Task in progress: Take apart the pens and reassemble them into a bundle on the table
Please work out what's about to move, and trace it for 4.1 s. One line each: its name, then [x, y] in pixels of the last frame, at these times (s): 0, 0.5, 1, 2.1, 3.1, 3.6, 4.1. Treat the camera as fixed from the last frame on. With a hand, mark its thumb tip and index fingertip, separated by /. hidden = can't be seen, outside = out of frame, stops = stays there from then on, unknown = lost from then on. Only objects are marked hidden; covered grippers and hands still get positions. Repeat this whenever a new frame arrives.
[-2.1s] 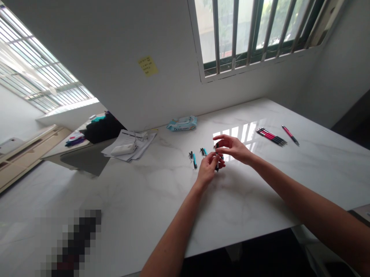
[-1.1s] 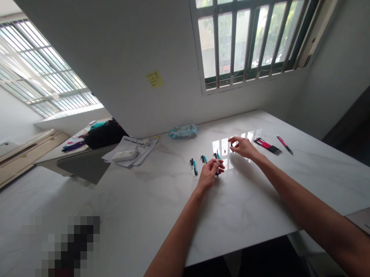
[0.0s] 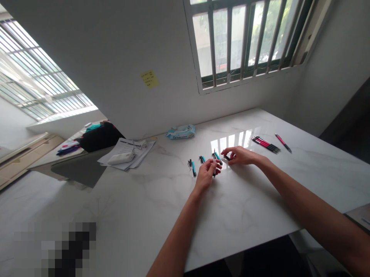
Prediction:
silver and black pen barrel: [214, 168] [215, 168] [214, 169] [217, 169] [216, 170] [215, 169] [207, 165]
thin pen refill: hidden hidden hidden hidden hidden [215, 157] [221, 145]
right hand: [230, 163]/[222, 156] [228, 154]/[223, 149] [224, 154]/[221, 149] [225, 154]/[223, 149] [225, 150]/[224, 151] [217, 158]/[215, 158] [221, 145]/[219, 147]

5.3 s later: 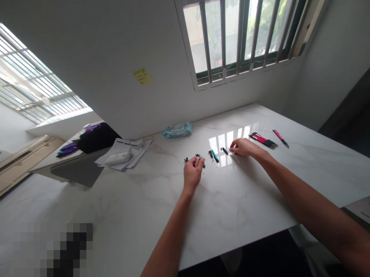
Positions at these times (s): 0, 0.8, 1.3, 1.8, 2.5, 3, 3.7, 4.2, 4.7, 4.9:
silver and black pen barrel: [198, 162] [223, 149] [224, 150] [219, 151] [211, 152] [221, 148] [229, 147] [232, 150] [230, 153] [229, 153]
left hand: [204, 159]/[202, 167] [219, 150]/[216, 150] [221, 150]/[218, 150] [217, 147]/[221, 142] [210, 149]/[206, 146] [219, 154]/[217, 153] [220, 154]/[219, 154] [222, 153]/[224, 153] [221, 154]/[222, 145] [222, 153]/[222, 142]
right hand: [232, 150]/[232, 150] [230, 152]/[229, 151] [230, 152]/[228, 151] [228, 152]/[227, 151] [210, 159]/[214, 153] [217, 143]/[216, 143] [230, 147]/[231, 146] [229, 148]/[230, 148] [228, 150]/[228, 148] [228, 150]/[227, 148]

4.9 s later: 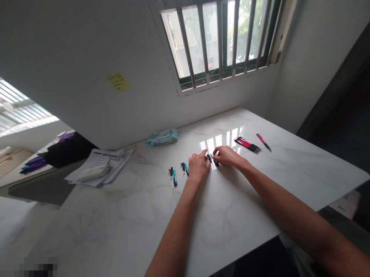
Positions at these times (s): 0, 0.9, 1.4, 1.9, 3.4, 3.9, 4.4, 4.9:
red pen barrel: hidden hidden hidden [240, 144] [196, 179] [193, 179] [190, 177] [194, 178]
left hand: [208, 161]/[208, 150] [215, 172]/[216, 150] [216, 167]/[214, 149] [204, 185]/[210, 183] [197, 177]/[205, 180] [195, 177]/[194, 177] [195, 175]/[193, 175] [199, 177]/[198, 180]
right hand: [214, 157]/[214, 155] [213, 156]/[213, 153] [222, 149]/[221, 145] [238, 144]/[234, 141] [204, 166]/[204, 166] [218, 149]/[218, 149] [197, 173]/[207, 170] [191, 171]/[204, 173]

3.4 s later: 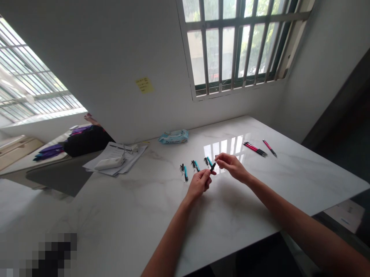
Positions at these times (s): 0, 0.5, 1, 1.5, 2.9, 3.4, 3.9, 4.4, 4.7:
left hand: [211, 170]/[216, 175] [208, 170]/[206, 171] [208, 169]/[206, 169] [213, 170]/[210, 173] [213, 169]/[213, 180] [212, 170]/[213, 180] [211, 169]/[211, 179] [211, 169]/[214, 172] [211, 168]/[213, 170]
right hand: [217, 161]/[216, 162] [227, 150]/[226, 150] [209, 167]/[218, 167] [205, 164]/[216, 168] [205, 164]/[217, 171] [206, 165]/[218, 171] [206, 160]/[219, 169] [208, 164]/[210, 166] [210, 164]/[204, 155]

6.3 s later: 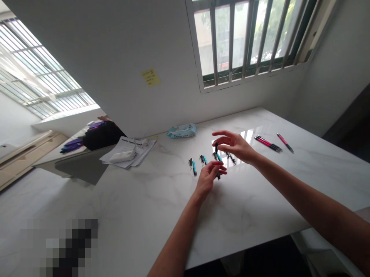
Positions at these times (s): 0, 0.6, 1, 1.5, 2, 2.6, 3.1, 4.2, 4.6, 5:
red pen barrel: [218, 167] [218, 167] [217, 166] [216, 166] [216, 166] [216, 166] [216, 165] [235, 145] stops
black pen grip: [216, 147] [241, 145] [238, 145] [238, 146] [241, 147] hidden hidden [242, 148] stops
thin pen refill: hidden hidden hidden hidden hidden hidden [225, 146] [248, 146] [247, 149] [246, 149]
left hand: [221, 165]/[223, 165] [220, 164]/[222, 164] [219, 163]/[221, 164] [219, 163]/[220, 163] [219, 163]/[220, 164] [219, 163]/[221, 164] [220, 165]/[222, 166] [236, 146]/[235, 148] stops
right hand: [218, 148]/[212, 135] [242, 143]/[240, 142] [239, 147]/[237, 145] [238, 146]/[234, 143] [239, 149]/[237, 142] [233, 146]/[232, 145] [225, 148]/[223, 149] [248, 145]/[248, 141] [248, 149]/[246, 149] [247, 150]/[243, 149]

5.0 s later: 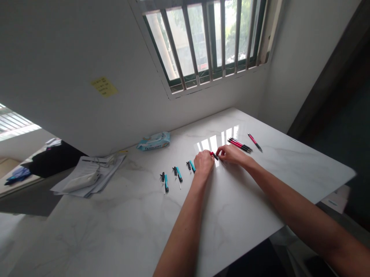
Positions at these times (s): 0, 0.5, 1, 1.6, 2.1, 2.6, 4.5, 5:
red pen barrel: [212, 154] [200, 149] [193, 155] [204, 164] [201, 162] [209, 157] hidden [221, 159]
left hand: [211, 155]/[210, 156] [198, 152]/[203, 150] [195, 157]/[195, 150] [201, 158]/[199, 156] [196, 158]/[194, 158] [207, 161]/[204, 161] [228, 159]/[226, 157] unknown
right hand: [220, 157]/[217, 157] [221, 158]/[217, 158] [220, 158]/[217, 158] [220, 159]/[217, 158] [204, 160]/[203, 159] [209, 149]/[208, 145] [226, 145]/[225, 145] [250, 142]/[251, 139]

